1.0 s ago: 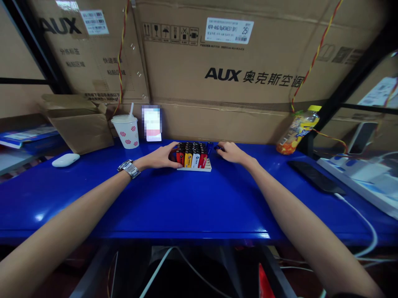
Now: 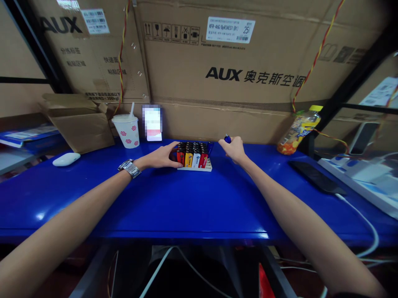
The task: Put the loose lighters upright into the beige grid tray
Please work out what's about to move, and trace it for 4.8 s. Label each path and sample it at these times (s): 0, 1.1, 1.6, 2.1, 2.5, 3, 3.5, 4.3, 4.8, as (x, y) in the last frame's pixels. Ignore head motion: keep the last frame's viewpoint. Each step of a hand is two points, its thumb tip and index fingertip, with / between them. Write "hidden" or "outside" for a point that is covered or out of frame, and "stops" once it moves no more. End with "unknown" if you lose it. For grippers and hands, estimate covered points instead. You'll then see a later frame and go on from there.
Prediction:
beige grid tray: (195, 166) (195, 166) (195, 166) (195, 166) (190, 179) (187, 183) (185, 170) (191, 157) (192, 158)
blue lighter: (228, 140) (211, 154) (210, 153) (210, 154) (208, 171) (205, 176) (201, 160) (203, 143) (203, 144)
blue lighter: hidden hidden hidden hidden (195, 144) (207, 148) (219, 153) (223, 148) (226, 143)
left hand: (182, 166)/(186, 145) (183, 166)/(186, 145) (182, 166)/(186, 146) (182, 166)/(186, 146) (171, 174)/(186, 154) (167, 176)/(185, 155) (168, 165)/(178, 149) (182, 156)/(179, 145) (182, 155)/(179, 144)
right hand: (220, 141)/(228, 145) (212, 146)/(215, 148) (210, 144)/(211, 142) (211, 137)/(212, 148) (206, 148)/(205, 149) (182, 151)/(180, 145) (214, 155)/(210, 150) (219, 138)/(221, 148) (218, 144)/(225, 150)

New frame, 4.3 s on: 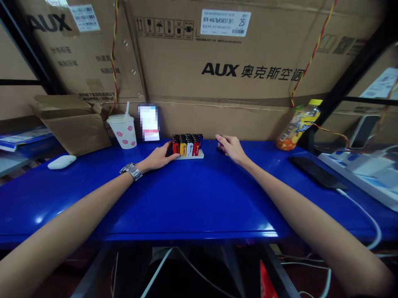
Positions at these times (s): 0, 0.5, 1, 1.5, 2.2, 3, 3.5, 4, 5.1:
blue lighter: (221, 146) (224, 141) (223, 141) (217, 149) (205, 146) (203, 145) (203, 145) (203, 145) hidden
blue lighter: hidden hidden hidden hidden hidden (224, 151) (227, 139) (227, 138) (210, 145)
right hand: (217, 136)/(219, 146) (216, 142)/(223, 148) (212, 143)/(223, 148) (210, 143)/(212, 144) (207, 146)/(208, 135) (224, 156)/(220, 154) (216, 137)/(229, 145) (219, 142)/(230, 146) (207, 144)/(209, 145)

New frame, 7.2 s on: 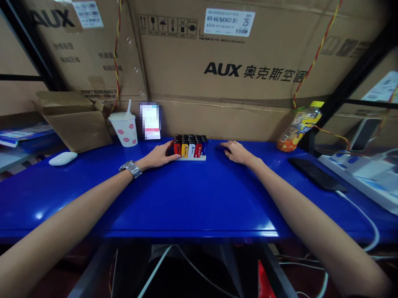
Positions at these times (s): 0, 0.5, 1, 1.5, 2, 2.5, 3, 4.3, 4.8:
beige grid tray: (190, 157) (190, 157) (190, 157) (190, 157) (190, 157) (190, 157) (190, 157) (204, 144) (204, 142)
blue lighter: (221, 147) (220, 143) (228, 142) (227, 144) (212, 150) (204, 151) (204, 151) (207, 128) hidden
left hand: (181, 156)/(180, 143) (181, 156)/(180, 143) (181, 156)/(180, 143) (181, 156)/(180, 143) (181, 156)/(181, 142) (182, 155)/(175, 136) (196, 129)/(193, 130) (204, 120)/(205, 132) unknown
right hand: (226, 151)/(218, 146) (219, 147)/(217, 147) (231, 132)/(224, 142) (230, 130)/(225, 142) (209, 141)/(210, 145) (213, 138)/(213, 138) (215, 140)/(215, 141) (211, 134)/(206, 133) unknown

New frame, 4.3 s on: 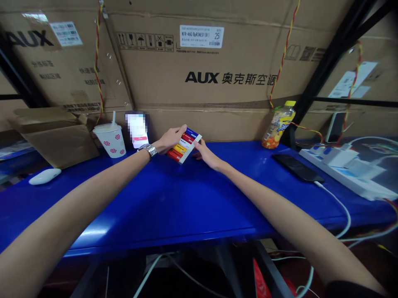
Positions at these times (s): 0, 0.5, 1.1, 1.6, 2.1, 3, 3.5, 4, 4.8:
beige grid tray: (190, 149) (190, 147) (191, 144) (198, 147) (209, 144) (218, 142) (204, 140) (192, 157) (195, 163)
orange-red lighter: hidden hidden hidden hidden (197, 181) (197, 181) (191, 183) (177, 183) (168, 191)
yellow lighter: hidden hidden hidden hidden hidden hidden hidden (181, 177) (174, 185)

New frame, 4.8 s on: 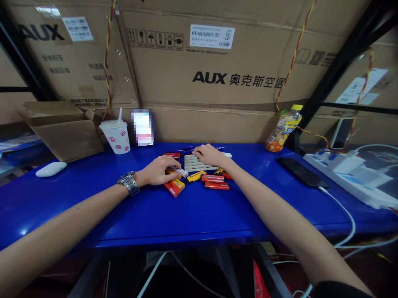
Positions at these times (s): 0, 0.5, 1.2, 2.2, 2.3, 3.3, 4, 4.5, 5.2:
beige grid tray: (199, 163) (197, 161) (187, 165) (193, 160) stops
orange-red lighter: (172, 189) (173, 188) (166, 197) (178, 183) (180, 180) (175, 151) (171, 148) (182, 146) (183, 147)
orange-red lighter: (213, 178) (213, 178) (213, 178) (213, 178) (213, 178) (194, 151) (205, 140) (206, 145) (206, 145)
yellow lighter: (178, 184) (180, 182) (174, 188) (178, 178) (179, 175) stops
left hand: (180, 173)/(181, 171) (183, 171)/(185, 166) (180, 167)/(173, 170) (174, 188)/(170, 181) (177, 184)/(172, 179) (175, 151)/(171, 151) (175, 141)/(173, 146) (184, 132)/(183, 149) (181, 139)/(183, 149)
right hand: (194, 152)/(196, 158) (198, 158)/(199, 159) (198, 163)/(188, 160) (200, 158)/(201, 158) (201, 163)/(203, 162) (192, 154)/(198, 155) (200, 140)/(202, 144) (205, 131)/(205, 148) (209, 136)/(206, 147)

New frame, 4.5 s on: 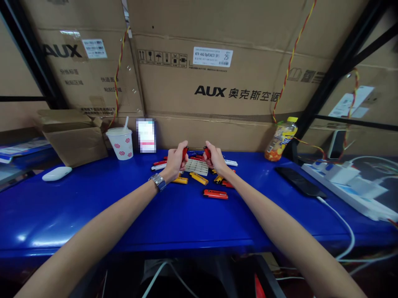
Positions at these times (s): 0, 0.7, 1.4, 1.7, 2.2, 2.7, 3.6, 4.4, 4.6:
orange-red lighter: (207, 154) (208, 153) (202, 161) (200, 163) (202, 161) (205, 158) (198, 158) (180, 156) (181, 156)
left hand: (187, 141)/(186, 157) (184, 147)/(185, 157) (183, 144)/(190, 151) (188, 148)/(187, 150) (186, 152)/(185, 152) (183, 151)/(184, 146) (184, 152)/(183, 153) (183, 151)/(185, 152) (187, 153)/(189, 155)
right hand: (207, 141)/(206, 156) (210, 145)/(207, 155) (196, 151)/(198, 162) (192, 168)/(193, 166) unknown

